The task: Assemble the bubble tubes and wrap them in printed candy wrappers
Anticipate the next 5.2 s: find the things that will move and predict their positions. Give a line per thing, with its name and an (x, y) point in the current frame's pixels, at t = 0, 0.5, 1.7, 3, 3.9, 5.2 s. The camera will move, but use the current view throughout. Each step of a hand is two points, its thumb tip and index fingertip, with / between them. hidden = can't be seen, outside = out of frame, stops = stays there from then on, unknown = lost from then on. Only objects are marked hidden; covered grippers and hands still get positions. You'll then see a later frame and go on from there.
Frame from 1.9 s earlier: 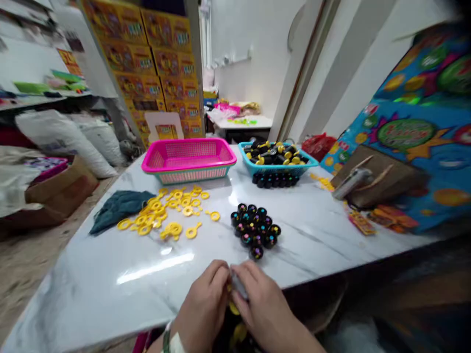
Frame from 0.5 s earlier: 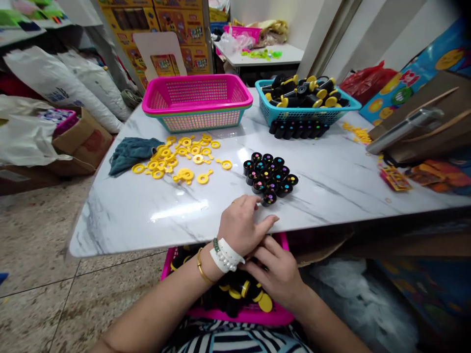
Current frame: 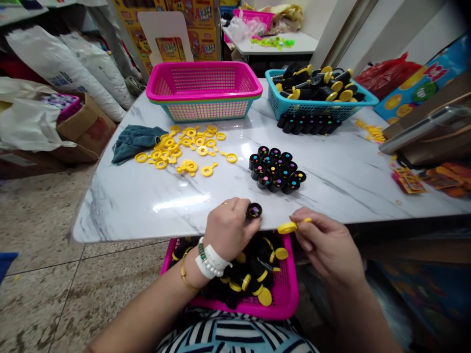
black bubble tube: (253, 211) (235, 216) (234, 216) (236, 217) hidden hidden
yellow ring cap with flip lid: (288, 227) (241, 214) (242, 213) (242, 214) (236, 261) hidden
left hand: (258, 217)/(252, 210) (243, 221)/(236, 219) (242, 224)/(245, 227) (244, 222)/(244, 217) (198, 186)/(195, 171) (240, 212)/(230, 187)
right hand: (295, 225)/(292, 223) (239, 206)/(251, 210) (240, 203)/(252, 208) (251, 200)/(254, 208) (242, 271)/(232, 262) (241, 205)/(239, 203)

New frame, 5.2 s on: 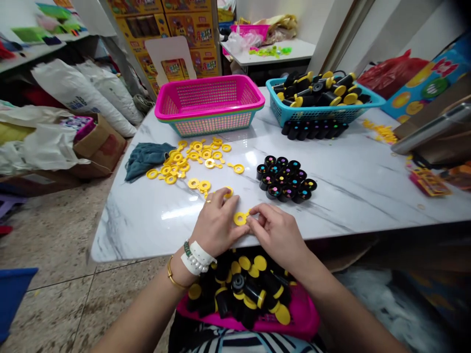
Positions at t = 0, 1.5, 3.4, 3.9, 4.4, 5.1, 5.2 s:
black bubble tube: (273, 191) (251, 214) hidden hidden (255, 225) (254, 231) (249, 231)
yellow ring cap with flip lid: (241, 219) (263, 213) hidden hidden (260, 221) (257, 229) (253, 230)
left hand: (251, 224)/(240, 199) (257, 222)/(255, 212) (254, 211)/(253, 215) unknown
right hand: (252, 217)/(249, 215) (262, 224)/(261, 208) (245, 230)/(246, 215) unknown

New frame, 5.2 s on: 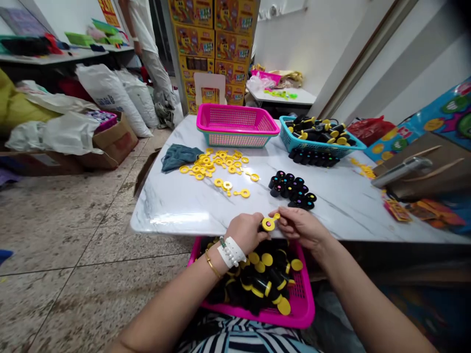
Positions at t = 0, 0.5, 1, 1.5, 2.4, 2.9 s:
yellow ring cap with flip lid: (268, 224) (269, 225) (269, 257) hidden hidden hidden
black bubble tube: (274, 191) (274, 191) (274, 191) (274, 191) (258, 213) (259, 215)
yellow ring cap with flip lid: (245, 193) (245, 193) (245, 195) (290, 221) (273, 222) (263, 213)
left hand: (269, 236)/(262, 228) (270, 236)/(263, 227) (248, 200)/(248, 195) (306, 221)/(291, 227) (261, 219)/(257, 215) (262, 220)/(259, 217)
right hand: (277, 209)/(273, 219) (265, 230)/(265, 220) (267, 268)/(265, 250) (303, 221)/(297, 221) (278, 218)/(274, 215) (263, 204)/(263, 206)

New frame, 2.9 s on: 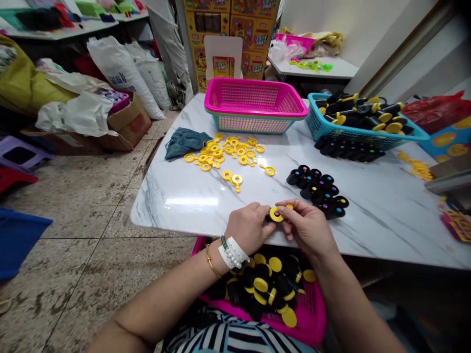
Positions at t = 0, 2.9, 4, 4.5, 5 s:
black bubble tube: (271, 216) (267, 259) hidden hidden hidden
yellow ring cap with flip lid: (276, 214) (273, 252) hidden hidden hidden
black bubble tube: (294, 176) (294, 176) (294, 176) (290, 178) (272, 214)
yellow ring cap with flip lid: (227, 176) (227, 176) (283, 207) (295, 224) (277, 212)
left hand: (274, 223)/(271, 219) (261, 244)/(262, 238) (286, 206)/(280, 213) (293, 186)/(288, 177) (279, 219)/(278, 213)
right hand: (278, 206)/(278, 207) (263, 265)/(267, 259) (291, 221)/(284, 208) (305, 228)/(293, 232) (285, 209)/(278, 202)

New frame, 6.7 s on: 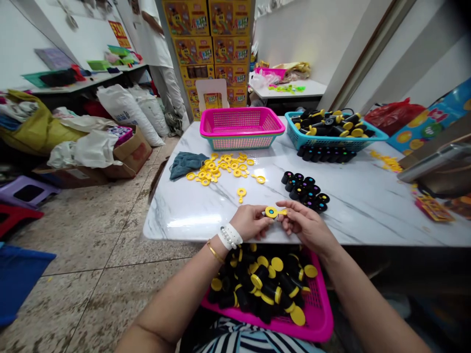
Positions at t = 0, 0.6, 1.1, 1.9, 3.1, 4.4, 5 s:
yellow ring cap with flip lid: (271, 212) (275, 214) (263, 263) hidden hidden hidden hidden
black bubble tube: (287, 176) (287, 176) (287, 176) (286, 175) (268, 214) stops
yellow ring cap with flip lid: (241, 192) (241, 192) (245, 194) (295, 221) (269, 212) stops
left hand: (274, 220)/(277, 218) (280, 223)/(274, 219) (242, 200)/(239, 196) (279, 179)/(288, 164) (271, 208)/(271, 219) (277, 223)/(275, 215) (276, 221)/(272, 217)
right hand: (282, 209)/(278, 206) (272, 214)/(269, 211) (267, 274)/(261, 251) (295, 224)/(291, 228) (270, 206)/(276, 210) (281, 208)/(279, 210) (269, 210)/(276, 211)

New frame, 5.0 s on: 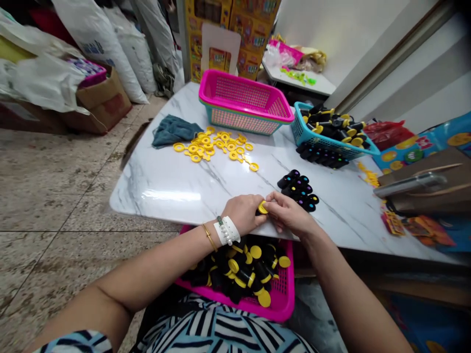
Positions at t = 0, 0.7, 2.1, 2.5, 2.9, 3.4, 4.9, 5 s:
black bubble tube: (259, 210) (241, 254) hidden hidden hidden hidden hidden hidden
yellow ring cap with flip lid: (263, 207) (245, 247) hidden hidden hidden hidden hidden hidden
black bubble tube: (283, 182) (283, 182) (253, 206) (251, 210) (253, 210) (253, 208) (253, 213) (254, 214)
yellow ring cap with flip lid: (254, 167) (254, 165) (270, 216) (255, 208) (257, 209) (256, 205) (258, 211) (260, 211)
left hand: (264, 215)/(261, 209) (252, 188)/(255, 180) (252, 211)/(257, 203) (257, 216)/(256, 216) (255, 214)/(256, 215) (257, 206)/(259, 219) (261, 220)/(253, 215) (261, 220)/(251, 214)
right hand: (262, 203)/(267, 205) (242, 261)/(244, 245) (275, 214)/(271, 214) (257, 202)/(260, 205) (259, 200)/(261, 206) (256, 201)/(260, 206) (257, 208)/(257, 206) (258, 213)/(254, 205)

